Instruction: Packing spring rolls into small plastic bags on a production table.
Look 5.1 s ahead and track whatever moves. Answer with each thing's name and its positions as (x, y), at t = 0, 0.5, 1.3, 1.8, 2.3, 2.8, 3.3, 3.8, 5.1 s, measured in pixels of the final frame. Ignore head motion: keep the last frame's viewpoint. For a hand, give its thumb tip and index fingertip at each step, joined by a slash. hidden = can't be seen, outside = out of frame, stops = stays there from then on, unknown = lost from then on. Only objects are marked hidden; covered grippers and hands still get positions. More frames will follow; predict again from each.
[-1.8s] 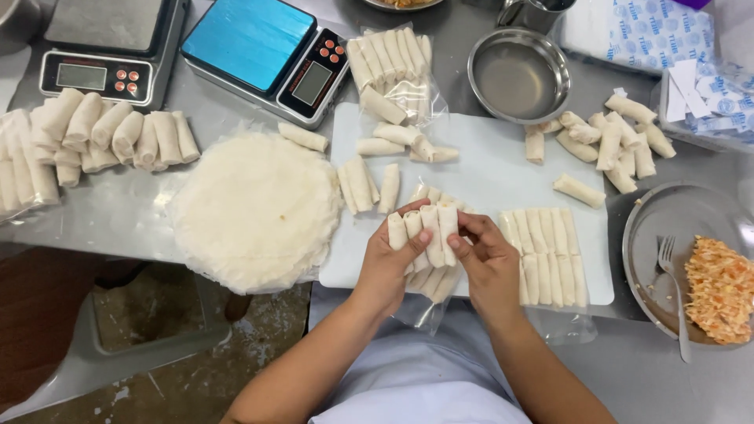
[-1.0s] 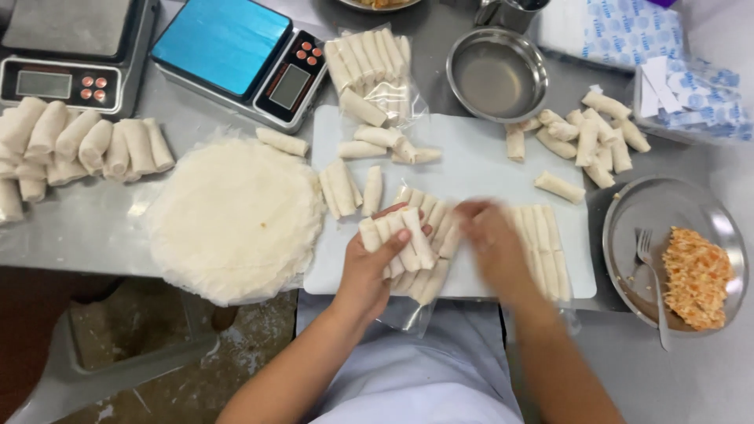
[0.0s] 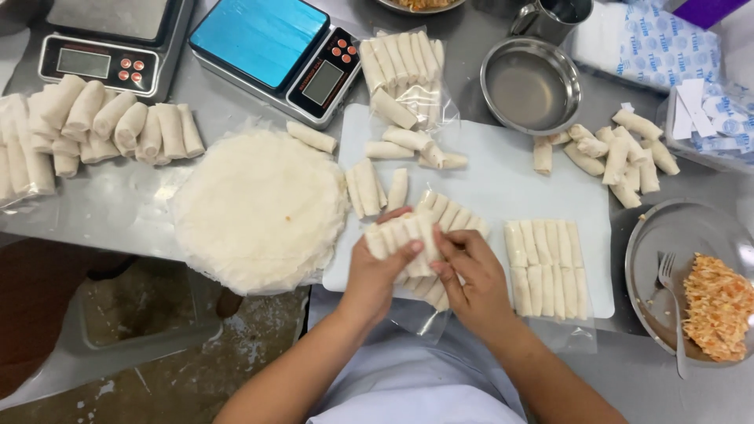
bunch of spring rolls: (401, 241) (364, 240) (410, 242) (422, 246) (475, 243) (518, 238) (498, 240) (501, 240) (606, 232)
single spring roll: (429, 236) (388, 233) (433, 242) (440, 247) (490, 245) (547, 245) (534, 245) (536, 247) hidden
single spring roll: (406, 139) (422, 141) (451, 234) (459, 239) (508, 244) (564, 246) (549, 240) (551, 246) hidden
left hand: (423, 244)/(406, 210) (369, 227)/(364, 204) (421, 236)/(412, 202) (428, 243)/(420, 208) (446, 247)/(455, 214) (512, 229)/(500, 187) (500, 233)/(488, 193) (503, 242)/(482, 186) (379, 117)/(380, 95)
right hand: (432, 260)/(432, 230) (429, 138)/(434, 134) (438, 247)/(447, 198) (455, 253)/(472, 217) (449, 277)/(527, 226) (504, 263)/(581, 234) (519, 255)/(551, 216) (504, 265)/(562, 224) (591, 254)/(653, 221)

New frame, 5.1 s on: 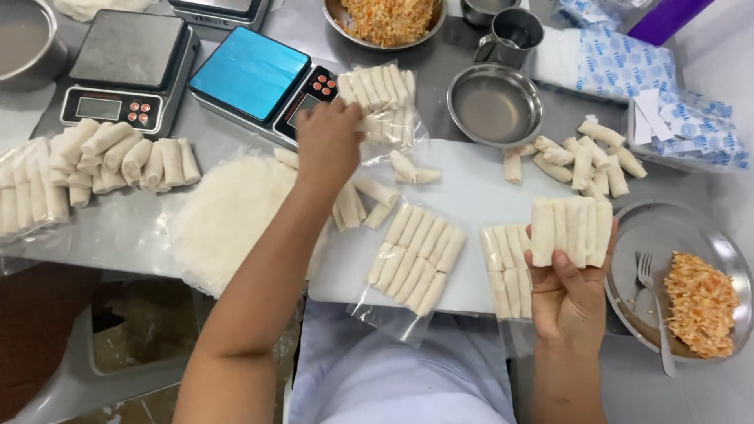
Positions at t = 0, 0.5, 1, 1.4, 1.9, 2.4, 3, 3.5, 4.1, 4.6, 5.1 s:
bunch of spring rolls: (571, 232) (551, 236) (535, 244) (546, 272) (519, 351) (486, 321) (521, 351) (612, 363) (632, 374) (559, 361) (550, 361)
partly filled plastic bag of spring rolls: (382, 101) (383, 96) (416, 85) (446, 168) (426, 244) (437, 249) (437, 254) (553, 253) (549, 260) (562, 266) (572, 274)
left hand: (359, 140)/(358, 121) (385, 125)/(387, 128) (372, 81)/(422, 40) (402, 176)/(459, 150) (466, 307)/(460, 311) (465, 310)/(455, 321) (467, 327)/(468, 329) (541, 220)/(584, 233) (500, 258)/(543, 237) (545, 335)/(551, 336) (558, 351)/(550, 352)
right hand: (558, 254)/(613, 219) (544, 257)/(590, 221) (530, 266)/(573, 225) (544, 294)/(581, 254) (535, 388)/(526, 302) (483, 342)/(509, 301) (521, 385)/(551, 327) (612, 397)/(651, 354) (624, 406)/(674, 372) (560, 396)/(587, 344) (537, 387)/(575, 354)

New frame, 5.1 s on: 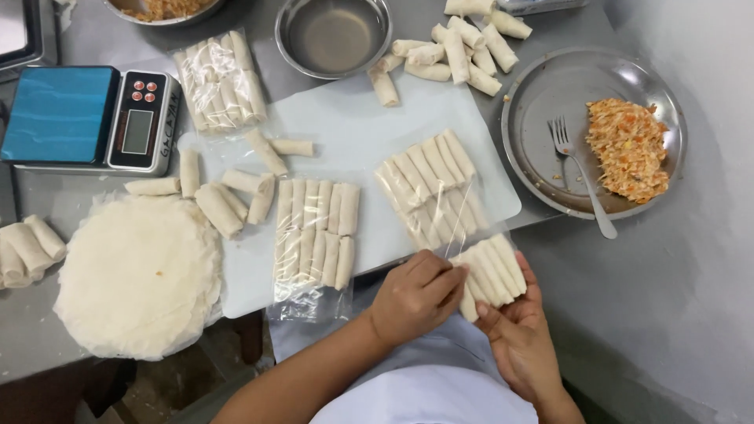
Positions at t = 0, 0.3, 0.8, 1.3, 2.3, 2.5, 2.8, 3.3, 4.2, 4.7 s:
bunch of spring rolls: (489, 274) (490, 272) (485, 273) (483, 264) (445, 210) (438, 218) (438, 218) (443, 219) (313, 264) (213, 67)
partly filled plastic bag of spring rolls: (436, 192) (435, 198) (438, 201) (442, 198) (436, 189) (432, 195) (425, 197) (431, 196) (310, 232) (204, 53)
filled plastic bag of spring rolls: (315, 236) (315, 236) (315, 236) (315, 236) (315, 236) (315, 236) (315, 236) (316, 235) (314, 256) (225, 90)
filled plastic bag of spring rolls: (439, 214) (439, 214) (439, 214) (439, 214) (439, 214) (439, 214) (439, 214) (399, 215) (251, 257) (200, 82)
left hand: (466, 272)/(459, 276) (468, 285)/(469, 281) (468, 287)/(467, 280) (473, 289)/(474, 279) (463, 239)/(463, 241) (426, 275)/(442, 272) (438, 284)/(454, 280) (312, 257)/(270, 227) (282, 271)/(262, 219) (189, 76)/(190, 78)
right hand: (481, 305)/(516, 255) (519, 289)/(529, 255) (503, 298)/(520, 265) (502, 286)/(507, 271) (499, 234)/(506, 241) (473, 242)/(511, 208) (430, 262)/(473, 195) (447, 222)/(486, 172) (324, 252)/(337, 204) (219, 46)/(234, 53)

